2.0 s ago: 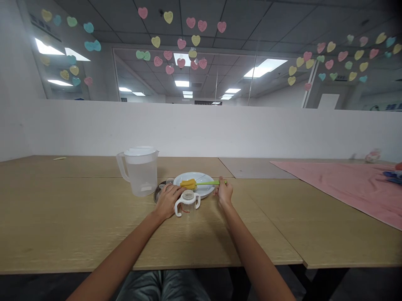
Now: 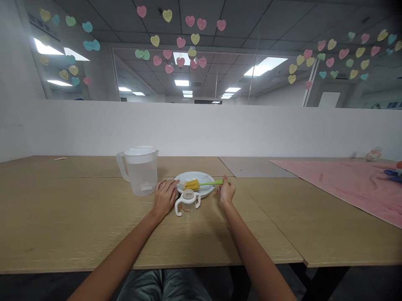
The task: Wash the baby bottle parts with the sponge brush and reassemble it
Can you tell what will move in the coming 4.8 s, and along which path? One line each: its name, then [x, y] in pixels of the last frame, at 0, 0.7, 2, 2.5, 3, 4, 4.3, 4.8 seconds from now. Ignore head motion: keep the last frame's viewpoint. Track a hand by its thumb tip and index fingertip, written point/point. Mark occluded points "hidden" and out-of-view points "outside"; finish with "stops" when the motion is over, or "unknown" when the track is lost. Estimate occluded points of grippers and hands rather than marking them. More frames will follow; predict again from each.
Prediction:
yellow sponge brush with green handle: [204, 184] [203, 184] [207, 179] [205, 176] [212, 173] [197, 180] [204, 180] [215, 181]
clear bottle cap: [180, 186] [169, 184] stops
left hand: [175, 189]/[180, 182] [165, 182]/[167, 180] [167, 184]/[166, 183] [165, 187]/[168, 185] [165, 190]/[169, 187] [174, 189]/[177, 183] [178, 192]/[183, 184] [178, 192]/[182, 185]
right hand: [225, 174]/[224, 182] [225, 174]/[225, 182] [230, 173]/[225, 180] [224, 166]/[223, 174] [228, 165]/[224, 171] [215, 169]/[213, 177] unknown

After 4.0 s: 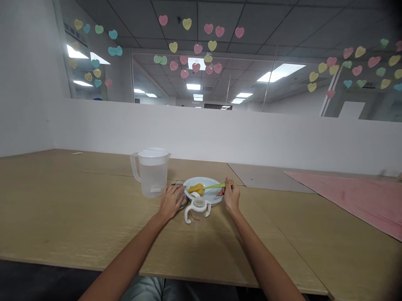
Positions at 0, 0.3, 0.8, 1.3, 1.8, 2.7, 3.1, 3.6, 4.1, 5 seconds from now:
yellow sponge brush with green handle: [208, 187] [215, 188] [227, 190] [218, 190] [214, 193] [212, 192] [211, 187] [209, 182] [214, 189] [216, 190]
white bottle collar ring: [195, 195] [195, 195] [195, 195] [195, 195] [195, 195] [195, 195] [186, 186] [183, 185] [180, 187] [178, 197]
left hand: [184, 194]/[187, 188] [188, 198]/[192, 190] [188, 198]/[191, 191] [188, 198]/[191, 192] [190, 199]/[194, 188] [192, 200]/[194, 195] [186, 193]/[186, 188] [184, 192]/[184, 186] [182, 191]/[180, 183] [180, 200]/[180, 191]

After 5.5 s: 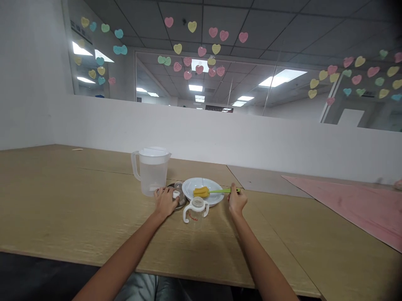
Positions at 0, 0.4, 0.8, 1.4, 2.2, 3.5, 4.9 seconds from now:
yellow sponge brush with green handle: [214, 191] [214, 191] [214, 192] [215, 191] [215, 192] [218, 183] [202, 188]
clear baby bottle with white handles: [197, 209] [197, 209] [203, 213] [205, 212] [201, 211] [184, 195] [177, 185]
left hand: [178, 197]/[176, 191] [185, 200]/[187, 192] [200, 223]/[201, 197] [200, 220]/[201, 197] [195, 212]/[192, 215] [189, 200]/[182, 184] [173, 194]/[184, 180]
right hand: [232, 182]/[231, 191] [234, 182]/[232, 191] [235, 183]/[233, 193] [236, 183]/[233, 193] [235, 183]/[232, 192] [240, 180]/[232, 187] [218, 185]/[217, 197]

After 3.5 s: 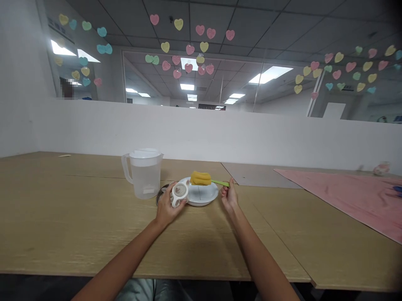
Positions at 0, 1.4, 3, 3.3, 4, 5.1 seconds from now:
yellow sponge brush with green handle: [212, 181] [196, 187] [218, 183] hidden hidden hidden
clear baby bottle with white handles: [179, 195] [171, 186] [165, 183] [182, 198] [193, 210] [189, 210]
left hand: [184, 199]/[176, 184] [168, 195]/[178, 180] [168, 185]/[157, 175] [183, 201]/[177, 185] [192, 216]/[192, 196] [171, 195]/[168, 198]
right hand: [233, 176]/[226, 184] [212, 183]/[211, 194] [237, 189]/[231, 191] unknown

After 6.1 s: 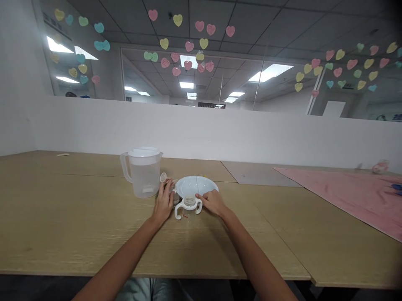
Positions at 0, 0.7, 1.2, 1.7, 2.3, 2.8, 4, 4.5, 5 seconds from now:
clear silicone nipple: [164, 177] hidden hidden [181, 187] [180, 186] [183, 192] [186, 191] [189, 194] [190, 194]
thin wire straw brush: [198, 183] [198, 183] [198, 183] [192, 191] [196, 186] [216, 166] [196, 190] [198, 193] hidden
left hand: [172, 191]/[173, 179] [181, 202]/[186, 191] [186, 208]/[188, 195] [185, 207]/[185, 187] [187, 207]/[185, 186] [185, 212]/[186, 193] [188, 211]/[189, 194] [188, 212]/[190, 198] [190, 215]/[192, 197]
right hand: [196, 194]/[205, 207] [196, 195]/[202, 207] [195, 194]/[203, 207] [196, 194]/[204, 208] [203, 189]/[202, 188] [221, 180]/[223, 180] [204, 181]/[195, 189] [200, 184]/[198, 193] [203, 182]/[201, 193]

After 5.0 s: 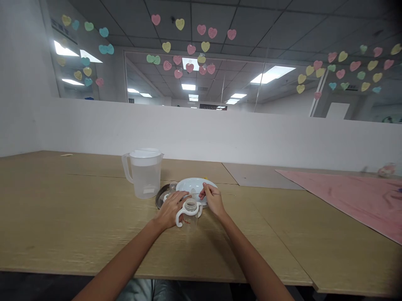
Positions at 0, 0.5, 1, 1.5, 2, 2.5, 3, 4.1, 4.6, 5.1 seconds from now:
left hand: [190, 217]/[192, 198] [191, 216]/[191, 198] [190, 211]/[193, 198] [192, 218]/[192, 196] [192, 221]/[193, 195] [193, 221]/[193, 197] [192, 218]/[193, 197] [193, 222]/[192, 195] stops
right hand: [204, 183]/[201, 194] [199, 186]/[199, 196] [196, 189]/[196, 197] [196, 190]/[194, 195] [196, 190]/[194, 190] [194, 193]/[191, 190] [192, 195]/[189, 192] [195, 190]/[194, 190] [196, 191]/[194, 190] [199, 191]/[196, 196]

